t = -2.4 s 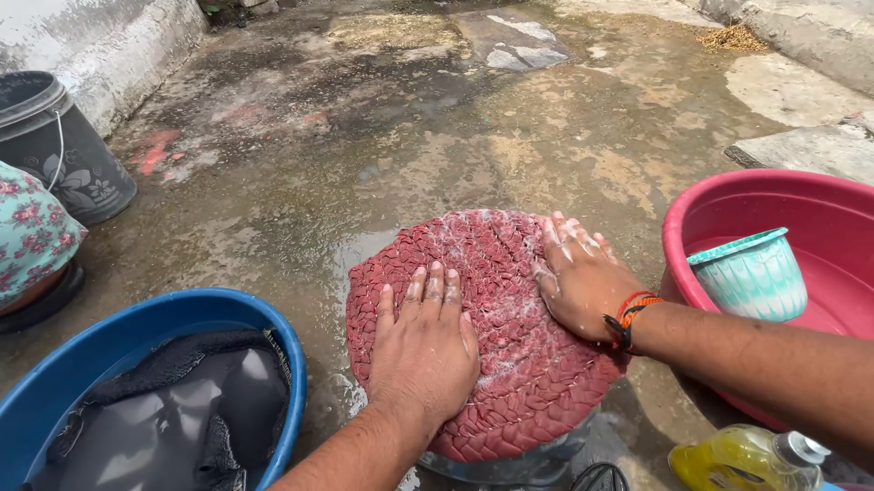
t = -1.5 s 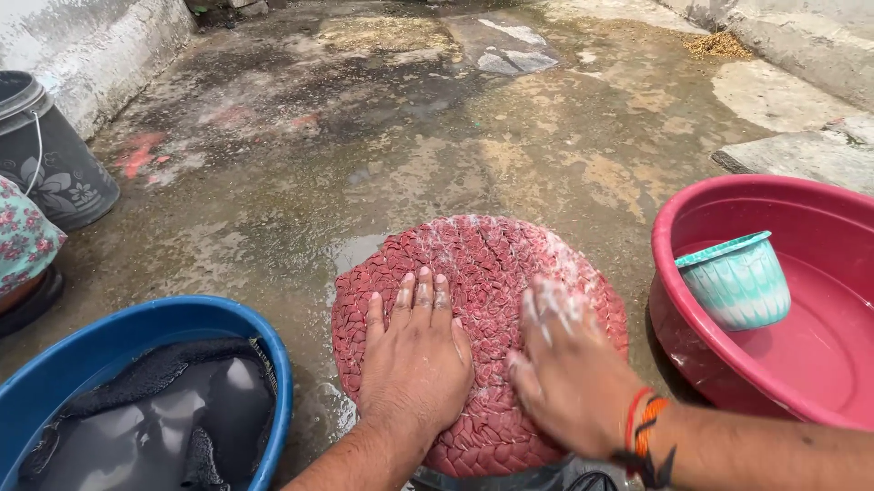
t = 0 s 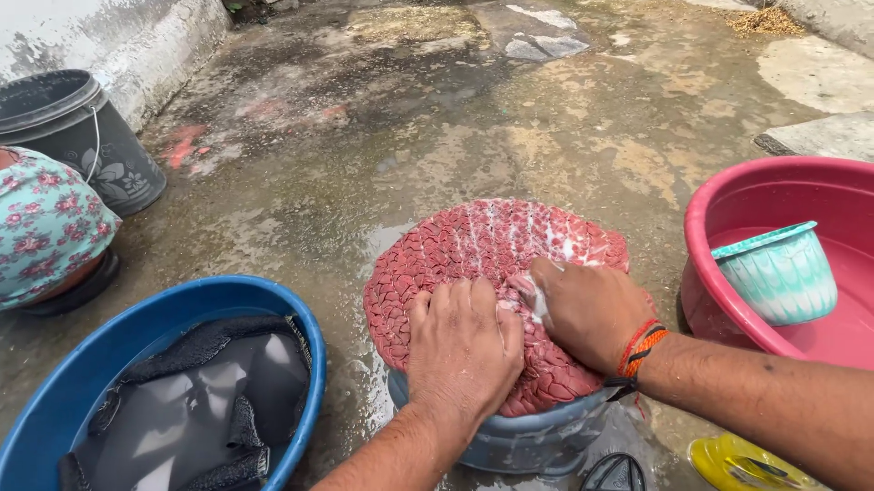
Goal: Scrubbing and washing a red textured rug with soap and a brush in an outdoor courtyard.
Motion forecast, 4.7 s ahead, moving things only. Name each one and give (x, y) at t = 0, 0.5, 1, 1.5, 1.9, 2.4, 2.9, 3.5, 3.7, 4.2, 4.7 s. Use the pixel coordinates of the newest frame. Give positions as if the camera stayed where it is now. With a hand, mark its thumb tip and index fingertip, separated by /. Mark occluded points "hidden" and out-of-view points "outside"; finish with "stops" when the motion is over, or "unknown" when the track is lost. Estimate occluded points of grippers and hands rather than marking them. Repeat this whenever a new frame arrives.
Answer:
red braided rug: (497, 303) (502, 300) (503, 325) (500, 333) (500, 318) (498, 323) (497, 325) (497, 320) (496, 319) (512, 331) (505, 323)
left hand: (509, 310)/(491, 308) (507, 284)/(486, 322) (508, 349)/(492, 341) (500, 350)/(485, 347) (519, 337)/(491, 287) (515, 344)/(491, 295) (514, 335)/(490, 288) (443, 258)/(427, 224) (547, 359)/(533, 302) (553, 373)/(524, 308) (506, 336)/(499, 289)
right hand: (544, 298)/(554, 286) (539, 307)/(540, 296) (522, 360)/(527, 330) (564, 351)/(544, 323) (554, 290)/(526, 240) (545, 336)/(523, 278) (554, 336)/(544, 281) (588, 363)/(560, 300) (589, 364)/(561, 305) (567, 284)/(568, 240) (559, 379)/(527, 324)

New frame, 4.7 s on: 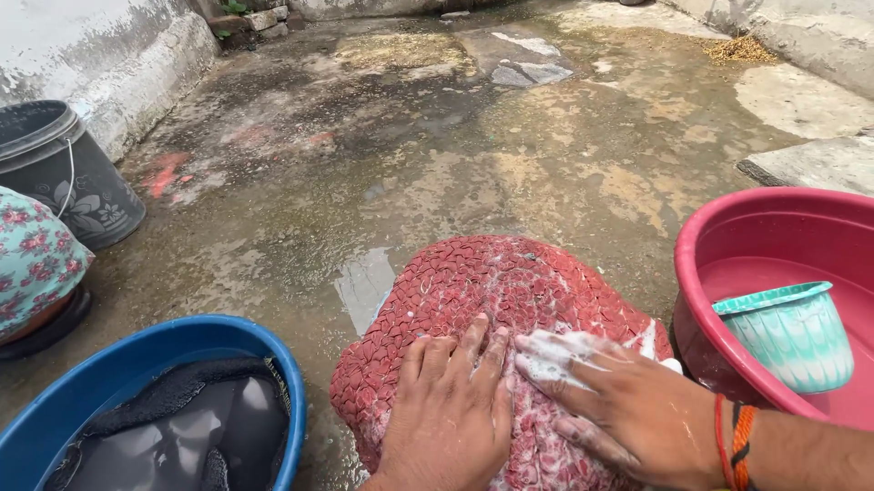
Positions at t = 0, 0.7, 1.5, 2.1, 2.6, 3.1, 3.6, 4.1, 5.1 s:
left hand: (503, 383)/(495, 330) (473, 346)/(456, 289) stops
right hand: (562, 427)/(525, 365) (572, 339)/(559, 291) (511, 421)/(505, 350) (551, 427)/(552, 352) (566, 355)/(564, 296) (587, 471)/(567, 420) (567, 306)/(571, 269) (594, 372)/(589, 307) (506, 392)/(500, 329)

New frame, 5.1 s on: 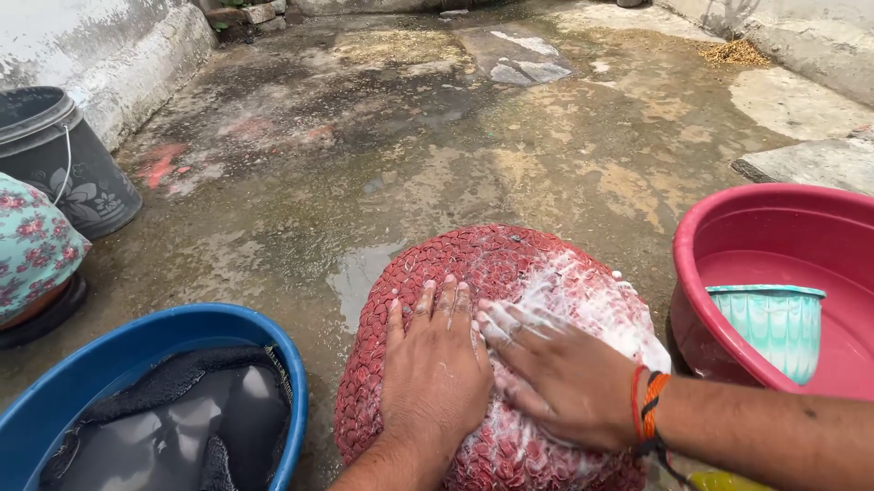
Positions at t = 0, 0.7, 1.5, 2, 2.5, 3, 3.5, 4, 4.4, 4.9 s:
red braided rug: (497, 360) (491, 357) (516, 347) (505, 360) (489, 363) (493, 365) (502, 359) (515, 354) (513, 347) (522, 349)
left hand: (473, 337)/(458, 284) (469, 334)/(455, 284) (484, 375)/(481, 349) (501, 399)/(486, 385) (496, 379)/(478, 377) (494, 375)/(481, 374) (558, 406)/(572, 345) (471, 361)/(469, 305) (426, 340)/(420, 259) (432, 346)/(407, 253)
right hand: (504, 382)/(498, 321) (593, 379)/(611, 312) (521, 281)/(516, 232) (506, 362)/(480, 312) (552, 334)/(541, 281) (536, 360)/(512, 301) (550, 295)/(532, 253) (549, 301)/(544, 253) (493, 289)/(495, 249) (479, 296)/(469, 250)

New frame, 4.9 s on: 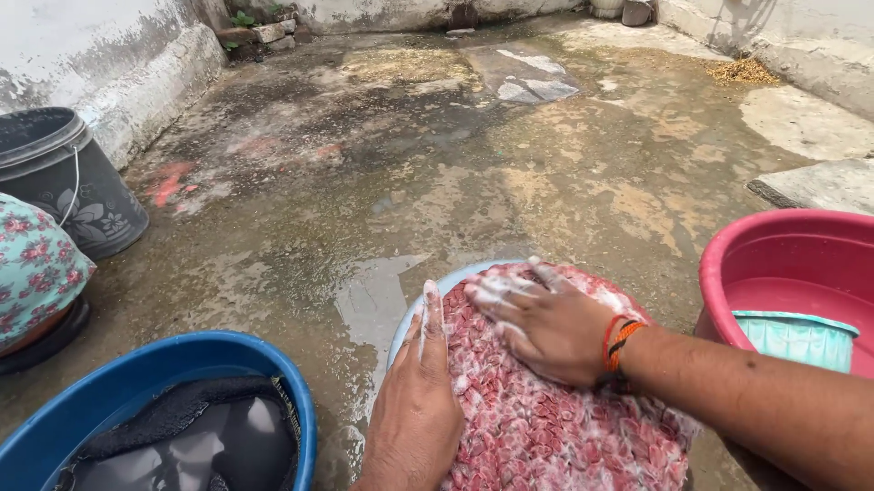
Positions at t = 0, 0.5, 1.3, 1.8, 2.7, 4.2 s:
red braided rug: (539, 385) (536, 393) (528, 389) (525, 388) (534, 390) (532, 364)
left hand: (444, 380)/(419, 281) (428, 365)/(440, 313) (426, 366)/(438, 326) (522, 345)/(500, 299) (534, 409)/(526, 351) (457, 335)/(421, 276)
right hand: (493, 326)/(482, 276) (513, 427)/(501, 350) (527, 359)/(514, 304) (552, 344)/(543, 298) (562, 335)/(549, 278) (533, 463)/(489, 390)

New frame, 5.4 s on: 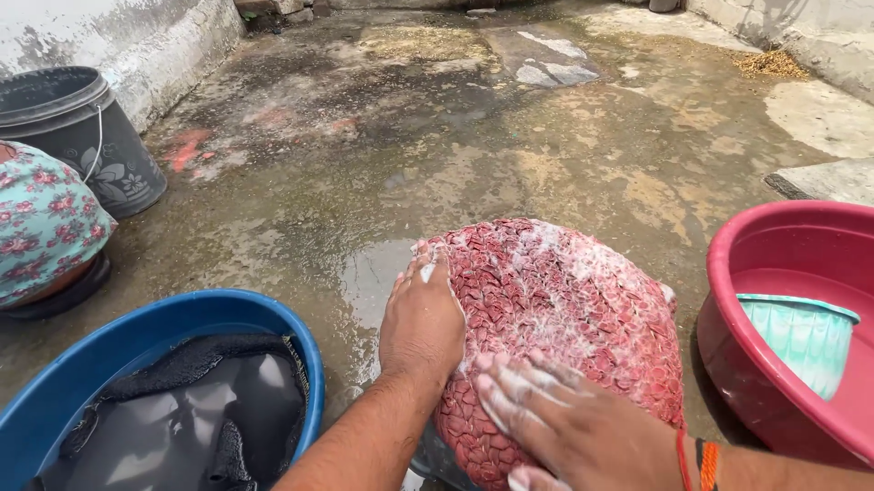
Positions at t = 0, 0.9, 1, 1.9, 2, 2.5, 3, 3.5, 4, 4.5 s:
red braided rug: (546, 348) (545, 367) (559, 363) (557, 345) (553, 342) (556, 356) (559, 357) (498, 342) (530, 357) (510, 352)
left hand: (436, 299)/(436, 258) (514, 352)/(496, 294) (523, 334)/(506, 284) (513, 448)/(522, 391) (509, 445)/(525, 384) (512, 355)/(490, 310) (459, 291)/(457, 266) (372, 353)/(344, 310) (558, 342)/(539, 290) (585, 309)/(556, 256)
right hand: (514, 470)/(488, 384) (573, 319)/(566, 275) (583, 320)/(586, 276) (509, 314)/(471, 278) (481, 281)/(474, 236) (621, 242)/(656, 211) (619, 277)/(635, 270) (534, 326)/(537, 279) (708, 258)/(705, 258) (839, 331)/(851, 315)

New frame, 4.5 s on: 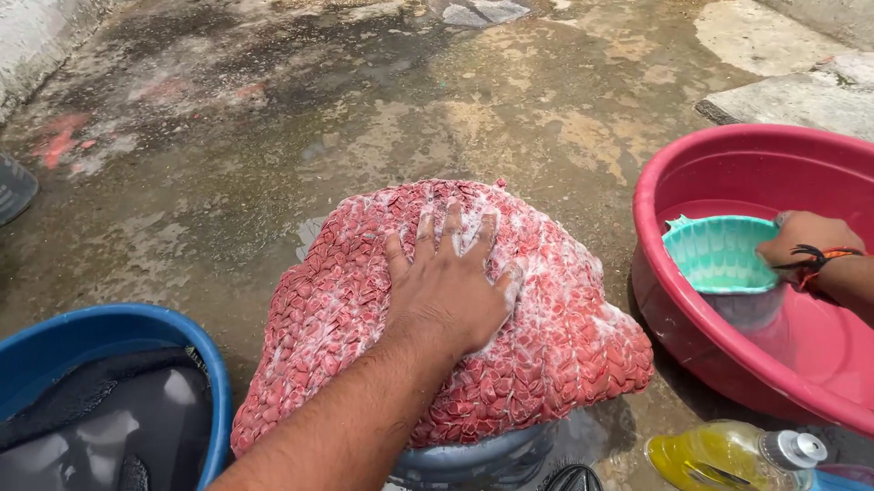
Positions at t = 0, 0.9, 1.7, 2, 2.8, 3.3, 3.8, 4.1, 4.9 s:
red braided rug: (440, 321) (439, 329) (467, 329) (464, 319) (398, 258) (426, 342) (451, 364) (460, 362) (455, 331)
teal and white plastic mug: (724, 259) (607, 234) outside stops
black scrub brush: (571, 480) (571, 480) (571, 480) (571, 480) (571, 480) (571, 480) (571, 480) (571, 480) outside
left hand: (513, 265)/(481, 211) (541, 313)/(528, 272) (409, 240)/(343, 208) (386, 236)/(356, 210) (280, 318)/(273, 277) (313, 474)/(396, 409) (285, 366)/(320, 333) (444, 296)/(429, 248) (473, 292)/(466, 261)
right hand: (770, 252)/(781, 235) (647, 148)/(604, 95) (626, 194)/(636, 164) (513, 229)/(522, 199) (523, 315)/(511, 280) (546, 377)/(440, 276) outside (493, 323)/(478, 264) outside

